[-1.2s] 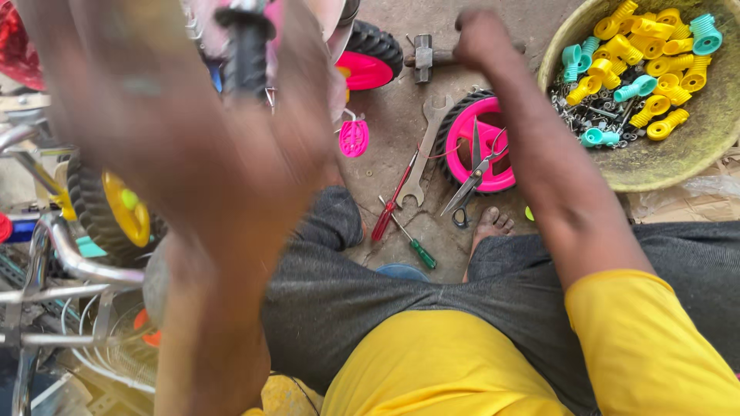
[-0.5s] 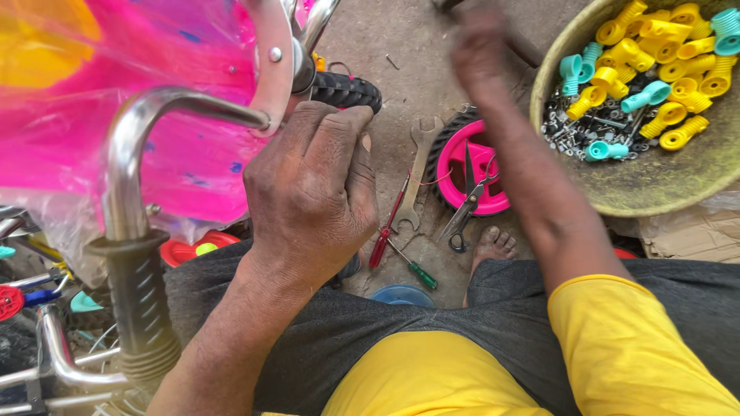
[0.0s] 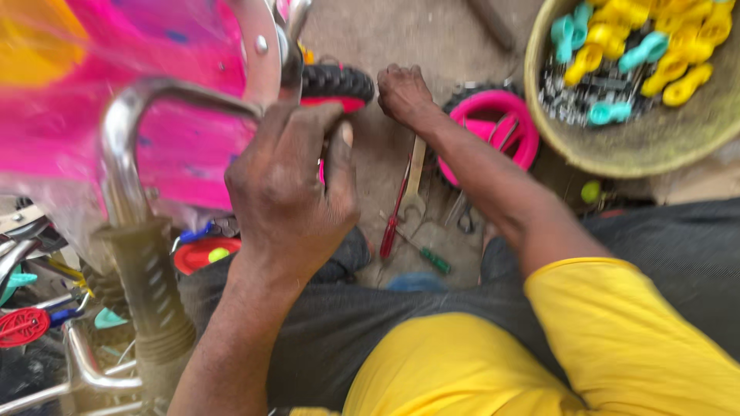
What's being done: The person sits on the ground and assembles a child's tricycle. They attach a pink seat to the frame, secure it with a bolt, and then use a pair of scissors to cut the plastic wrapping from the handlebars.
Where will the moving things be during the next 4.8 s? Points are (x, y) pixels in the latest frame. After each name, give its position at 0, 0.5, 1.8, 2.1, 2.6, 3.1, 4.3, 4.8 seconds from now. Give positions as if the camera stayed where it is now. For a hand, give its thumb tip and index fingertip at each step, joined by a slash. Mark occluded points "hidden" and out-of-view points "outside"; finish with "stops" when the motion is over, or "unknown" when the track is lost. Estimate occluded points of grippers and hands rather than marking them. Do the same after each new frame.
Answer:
small metal bolt: hidden hidden hidden hidden (457, 142) (450, 144) (432, 152) (438, 170)
left hand: (342, 120)/(339, 102) (396, 162)/(387, 146) (404, 144)/(403, 133) (408, 144)/(398, 129) (446, 159)/(450, 143) (447, 163)/(441, 157) (425, 153)/(420, 154) (432, 197)/(429, 184)
right hand: (387, 94)/(385, 86) (366, 206)/(364, 199) (357, 220)/(351, 204) (396, 171)/(392, 166) (467, 132)/(475, 127) (469, 134)/(462, 127) (445, 171)/(450, 158) (440, 186)/(447, 160)

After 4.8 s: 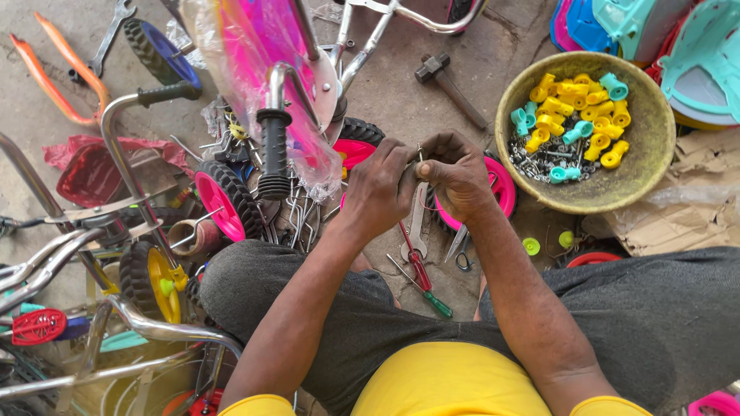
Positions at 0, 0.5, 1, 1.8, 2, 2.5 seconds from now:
tricycle with plastic-wrapped pink and yellow seat: (275, 81) (275, 81) (297, 74) (402, 87) (383, 82) (403, 85)
small metal bolt: (421, 154) hidden hidden hidden (342, 106) hidden
left hand: (416, 165)/(414, 152) (218, 154)/(225, 163) (156, 16)/outside (273, 121)/(293, 119) (303, 122)/(314, 123) (359, 137)/(345, 110)
right hand: (423, 164)/(427, 148) (297, 189)/(300, 172) (422, 123)/(425, 117) (361, 134)/(362, 122) (352, 127)/(356, 114) (371, 106)/(371, 94)

